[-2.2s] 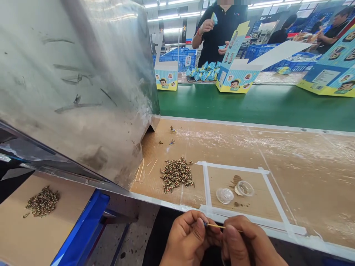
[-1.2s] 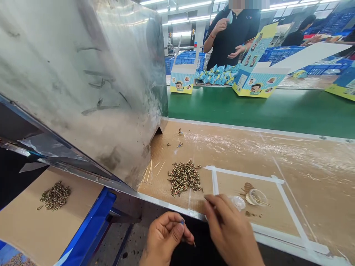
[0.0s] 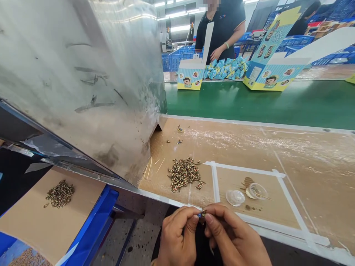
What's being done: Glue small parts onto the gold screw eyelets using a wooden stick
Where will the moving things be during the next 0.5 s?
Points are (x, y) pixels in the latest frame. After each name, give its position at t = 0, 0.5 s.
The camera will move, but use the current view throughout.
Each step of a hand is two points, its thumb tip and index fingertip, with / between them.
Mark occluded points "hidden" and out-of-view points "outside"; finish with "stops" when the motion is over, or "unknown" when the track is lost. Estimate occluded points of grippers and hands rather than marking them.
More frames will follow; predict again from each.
right hand: (205, 214)/(202, 218) (214, 222)/(205, 225)

